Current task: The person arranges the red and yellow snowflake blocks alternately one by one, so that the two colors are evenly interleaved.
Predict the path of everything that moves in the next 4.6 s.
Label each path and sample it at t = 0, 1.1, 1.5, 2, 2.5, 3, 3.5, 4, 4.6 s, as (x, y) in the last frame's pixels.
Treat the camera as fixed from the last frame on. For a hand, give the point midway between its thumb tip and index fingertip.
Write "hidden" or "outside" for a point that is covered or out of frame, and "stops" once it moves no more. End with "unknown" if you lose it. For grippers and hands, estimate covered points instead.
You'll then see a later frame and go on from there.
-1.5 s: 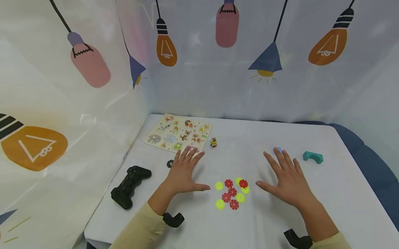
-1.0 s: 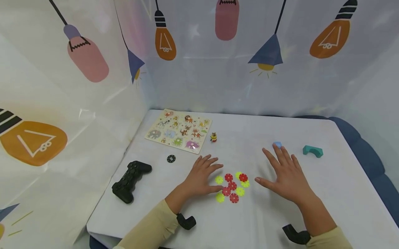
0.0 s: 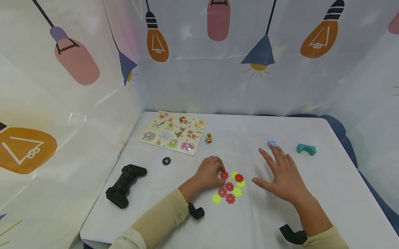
red snowflake block: (224, 175) (190, 166) (193, 164) stops
yellow snowflake block: (216, 180) (216, 180) (216, 180) (216, 180) (214, 179) (205, 163) (203, 164) stops
left hand: (226, 178) (191, 168) (194, 166) stops
right hand: (259, 167) (239, 168) (233, 169) (216, 180) (214, 182) (204, 164) (203, 166) (222, 186) (221, 192)

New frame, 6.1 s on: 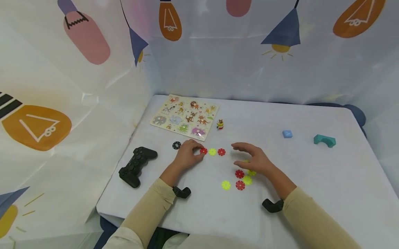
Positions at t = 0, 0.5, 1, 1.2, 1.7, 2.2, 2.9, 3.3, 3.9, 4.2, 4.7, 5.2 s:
yellow snowflake block: (226, 185) (226, 185) (226, 185) (226, 186) (233, 162) (232, 151) stops
red snowflake block: hidden (251, 166) (251, 166) (251, 166) (251, 166) (251, 166) (251, 166) (250, 158) (243, 151) stops
yellow snowflake block: hidden (246, 164) (246, 164) (246, 164) (246, 164) (246, 164) (246, 164) (246, 164) (246, 164) (246, 164) (247, 163) (255, 150)
right hand: (234, 156) (241, 171) (229, 183) (224, 188) (230, 164) (231, 152) (251, 167) (249, 158) (242, 151) (248, 159) (247, 163) (256, 150)

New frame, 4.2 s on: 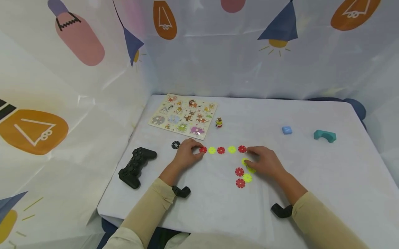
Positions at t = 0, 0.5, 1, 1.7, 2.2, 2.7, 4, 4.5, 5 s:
yellow snowflake block: (245, 162) (246, 161) (254, 148) stops
red snowflake block: (239, 172) (239, 172) (239, 172) (239, 172) (240, 171) (240, 170) (264, 151) stops
yellow snowflake block: (252, 169) (252, 169) (252, 169) (252, 169) (252, 169) (252, 169) (252, 169) (253, 169) (282, 151)
right hand: (248, 157) (247, 161) (256, 148) (251, 158) (238, 173) (237, 174) (256, 171) (253, 172) (282, 151)

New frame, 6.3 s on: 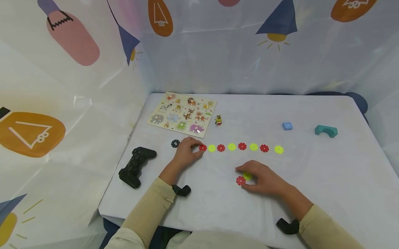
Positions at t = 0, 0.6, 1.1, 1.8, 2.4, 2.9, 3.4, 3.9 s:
red snowflake block: (241, 181) (240, 178) (244, 181) (285, 152) (289, 152) stops
yellow snowflake block: (247, 176) (247, 176) (247, 176) (247, 176) (247, 176) (252, 174) (281, 155) (298, 151)
right hand: (241, 182) (237, 181) (241, 184) (282, 154) (282, 156) (252, 178) (282, 157) (300, 153)

